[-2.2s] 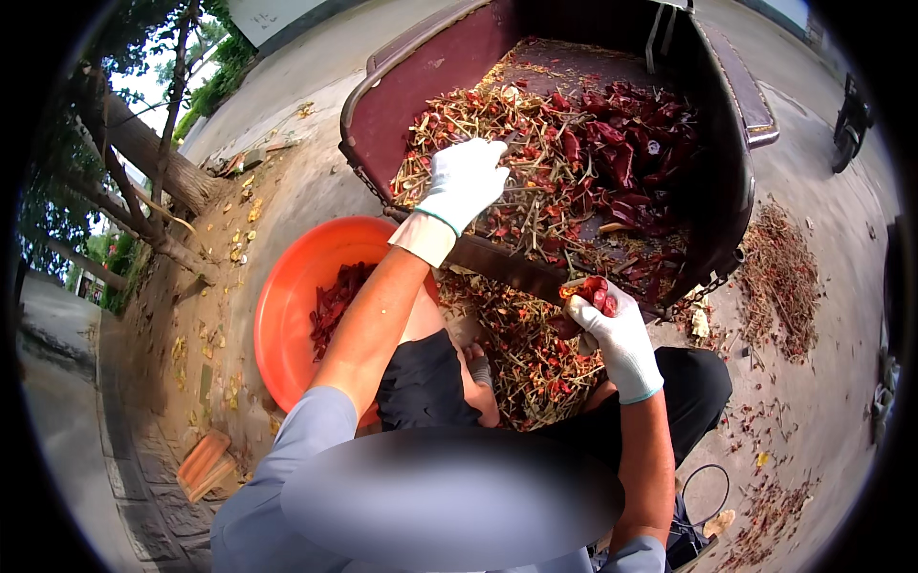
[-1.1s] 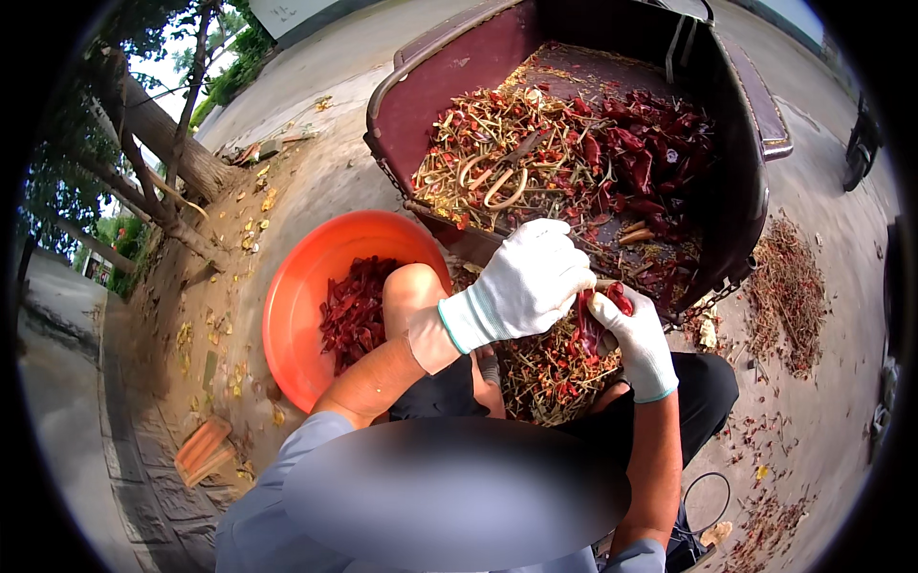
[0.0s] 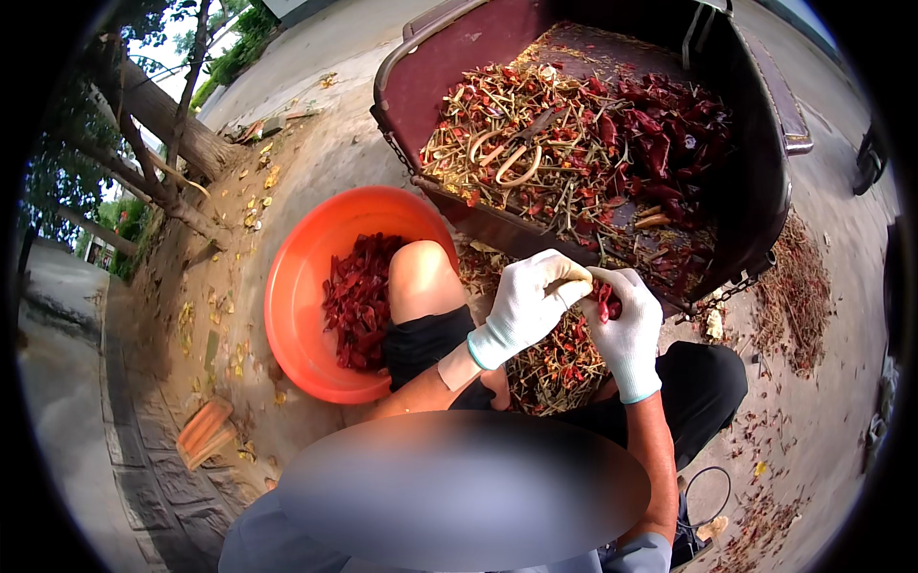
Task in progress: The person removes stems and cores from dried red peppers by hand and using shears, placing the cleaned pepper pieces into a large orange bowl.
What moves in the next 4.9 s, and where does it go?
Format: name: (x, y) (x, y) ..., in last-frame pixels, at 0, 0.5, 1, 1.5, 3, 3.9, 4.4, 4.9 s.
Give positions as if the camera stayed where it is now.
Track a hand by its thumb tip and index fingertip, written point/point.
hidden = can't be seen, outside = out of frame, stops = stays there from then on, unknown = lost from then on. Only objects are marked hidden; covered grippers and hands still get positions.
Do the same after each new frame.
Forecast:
bunch of dried red peppers: (604, 298) (603, 303) (604, 299) (643, 285) (639, 288) (638, 282) (632, 301) (624, 291)
left hand: (581, 288)/(583, 278) (513, 219)/(525, 222) (649, 220)/(637, 201) (622, 219)/(610, 206) (630, 199)/(624, 181) (602, 263)/(607, 244) (585, 214)/(596, 228) (672, 180)/(645, 153)
right hand: (590, 299)/(594, 272) (580, 301)/(574, 296) (583, 306)/(577, 295) (633, 263)/(628, 255) (624, 269)/(616, 264) (618, 278)/(626, 263) (614, 310)/(604, 297) (598, 292)/(597, 279)

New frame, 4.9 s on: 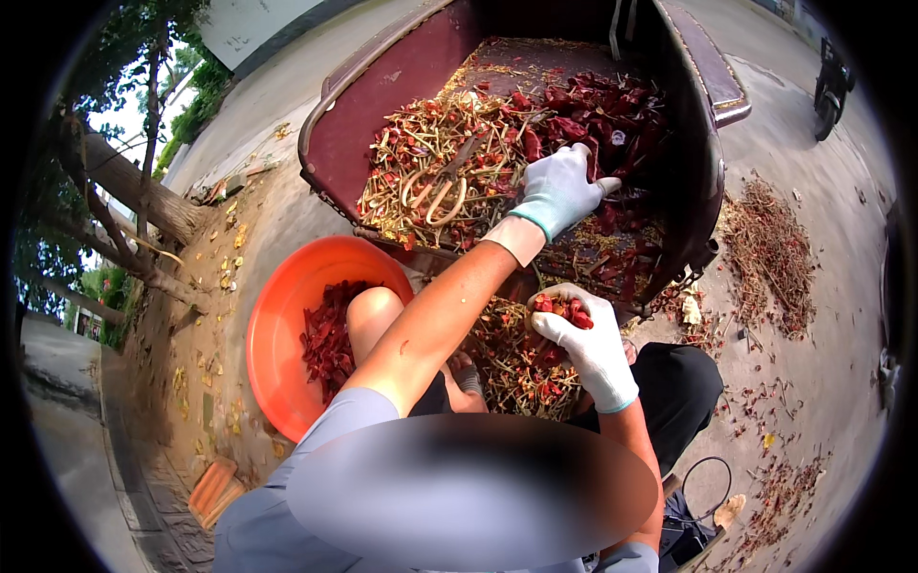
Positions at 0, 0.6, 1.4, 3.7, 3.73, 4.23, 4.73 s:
bunch of dried red peppers: (564, 311) (582, 304) (560, 302) (428, 271) (403, 270) hidden hidden
left hand: (610, 182)/(580, 160) (532, 237)/(529, 227) (526, 299)/(532, 270) (439, 288)/(420, 259) (412, 284)/(391, 256) (379, 262)/(382, 247) (565, 208)/(573, 206)
right hand: (535, 317)/(536, 303) (584, 274)/(574, 258) (542, 312)/(544, 293) (510, 309)/(495, 296) (506, 313)/(492, 300) (461, 347)/(460, 336) (487, 313)/(493, 330)

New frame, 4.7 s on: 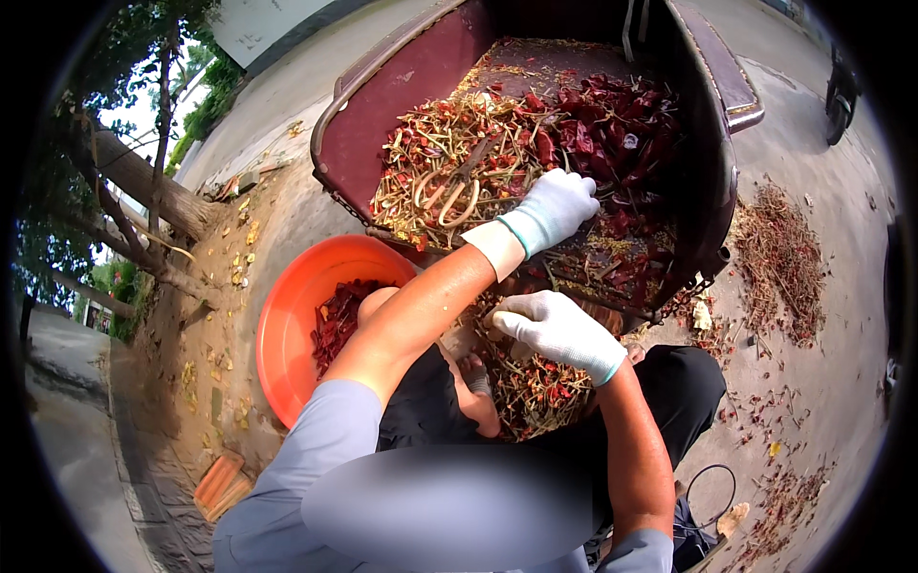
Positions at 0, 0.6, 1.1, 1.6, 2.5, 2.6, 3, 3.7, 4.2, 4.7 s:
bunch of dried red peppers: hidden (578, 266) (575, 278) (562, 281) (573, 261) (571, 261) (556, 297) (537, 289) (556, 300) (560, 293)
left hand: (579, 210)/(587, 209) (568, 227)/(571, 222) (558, 180)/(548, 177) (550, 202)/(567, 197) (556, 270)/(563, 249) (544, 270)/(553, 250) (542, 275)/(550, 249) (533, 244)/(543, 262) (529, 166)/(548, 157) (536, 149)/(539, 142)
right hand: (499, 315)/(504, 332) (597, 248)/(577, 238) (593, 251)/(570, 251) (571, 264)/(555, 257) (575, 250)/(579, 231) (574, 252)/(568, 248) (568, 258)/(551, 278) (525, 306)/(528, 295) (552, 285)/(536, 284) (550, 275)/(544, 275)

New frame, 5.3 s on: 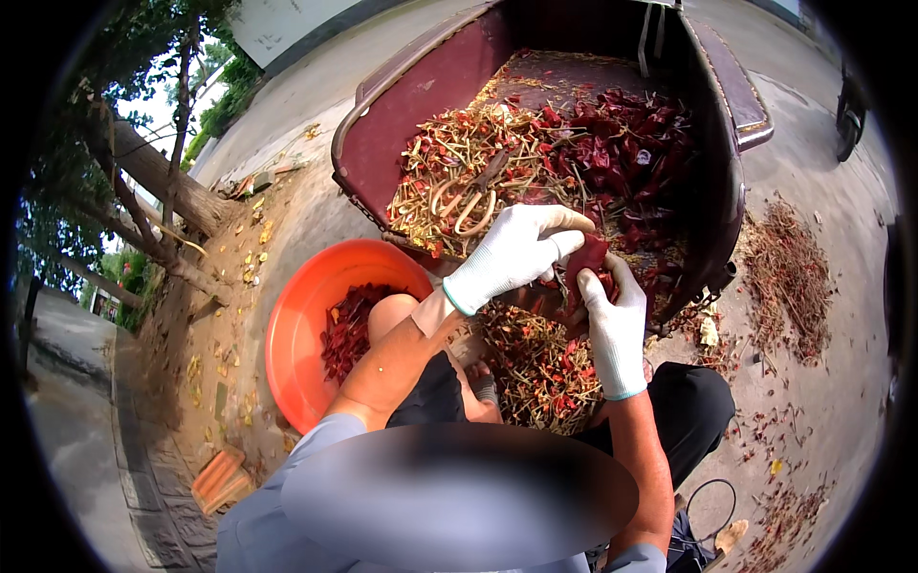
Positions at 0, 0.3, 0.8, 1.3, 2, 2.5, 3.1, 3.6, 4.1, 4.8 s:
bunch of dried red peppers: (585, 269) (584, 286) (594, 273) (580, 278) (545, 310) (540, 343) (537, 332) (542, 360) (544, 341) hidden
left hand: (578, 237)/(586, 224) (597, 180)/(589, 157) (583, 177)/(574, 174) (567, 270)/(569, 274) (527, 310)/(530, 295) (516, 347)/(523, 337) (510, 328)/(518, 319) (550, 393)/(536, 327) (537, 372)/(543, 338) (340, 315)/(326, 291)
right hand: (583, 273)/(588, 257) (582, 290)/(578, 283) (572, 279)/(590, 266) (564, 291)/(576, 266) (535, 323)/(537, 300) (534, 349)/(533, 337) (536, 340)/(533, 336) (556, 323)/(531, 322) (562, 315)/(527, 321) (568, 277)/(564, 263)

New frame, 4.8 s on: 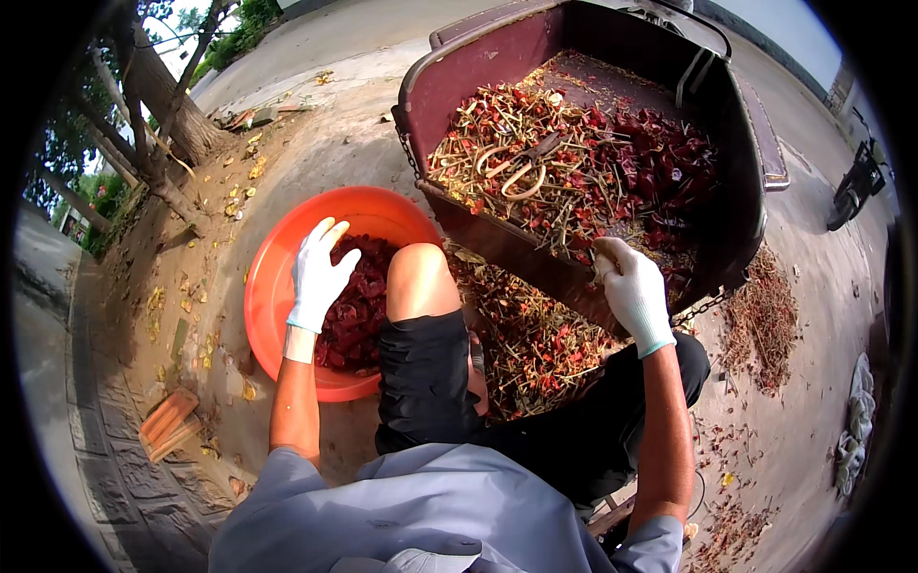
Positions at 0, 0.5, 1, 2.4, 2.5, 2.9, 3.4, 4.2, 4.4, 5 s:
bunch of dried red peppers: hidden hidden hidden (567, 186) (566, 187) (561, 193) (579, 197) (602, 197) (594, 200) (602, 229)
left hand: (356, 253)/(347, 225) (575, 214)/(582, 198) (604, 204)/(608, 182) (564, 176)/(579, 165) (564, 181)/(575, 167) (585, 192)/(588, 175) (587, 180)/(588, 179) (609, 194)/(607, 194) (604, 198)/(605, 206) (599, 237)/(597, 218)
right hand: (602, 257)/(598, 245) (652, 226)/(655, 218) (657, 207)/(653, 205) (654, 201)/(659, 181) (647, 206)/(658, 188) (649, 202)/(648, 196) (663, 202)/(663, 184) (631, 216)/(629, 205) (602, 230)/(598, 218) (625, 209)/(620, 207)

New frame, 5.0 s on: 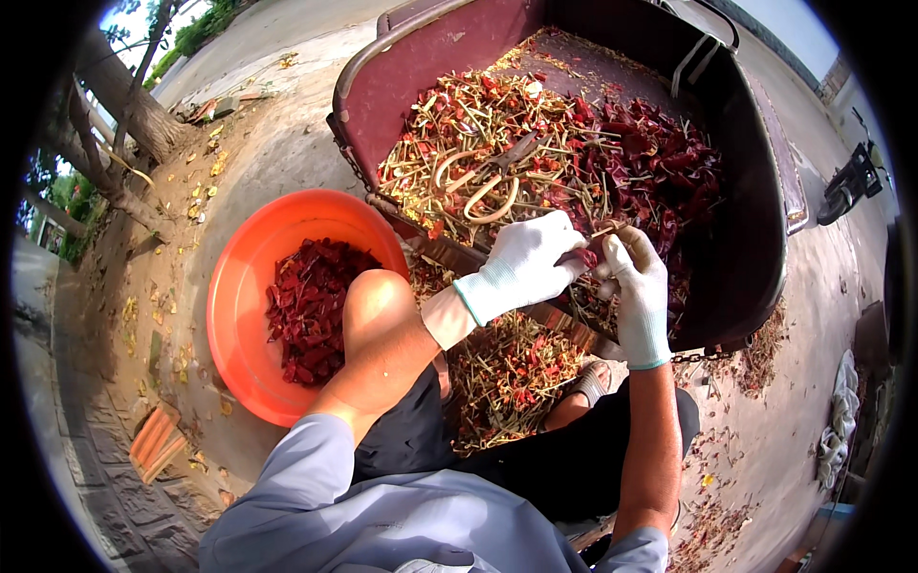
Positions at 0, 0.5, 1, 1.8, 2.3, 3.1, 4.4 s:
bunch of dried red peppers: (584, 258) (582, 251) (584, 260) (574, 271) (360, 273) hidden hidden
dark red dried pepper: hidden hidden hidden hidden hidden (606, 251) (515, 376)
left hand: (579, 266)/(578, 243) (581, 254)/(591, 228) (595, 272)/(587, 248) (572, 282)/(569, 263) (373, 260)/(370, 245) (466, 320)/(472, 300) (508, 381)/(503, 369)
right hand: (612, 238)/(606, 232) (617, 251)/(609, 241) (616, 258)/(614, 245) (596, 287)/(605, 261) (601, 315)/(598, 294) (613, 249)/(623, 243) (538, 364)/(527, 391)

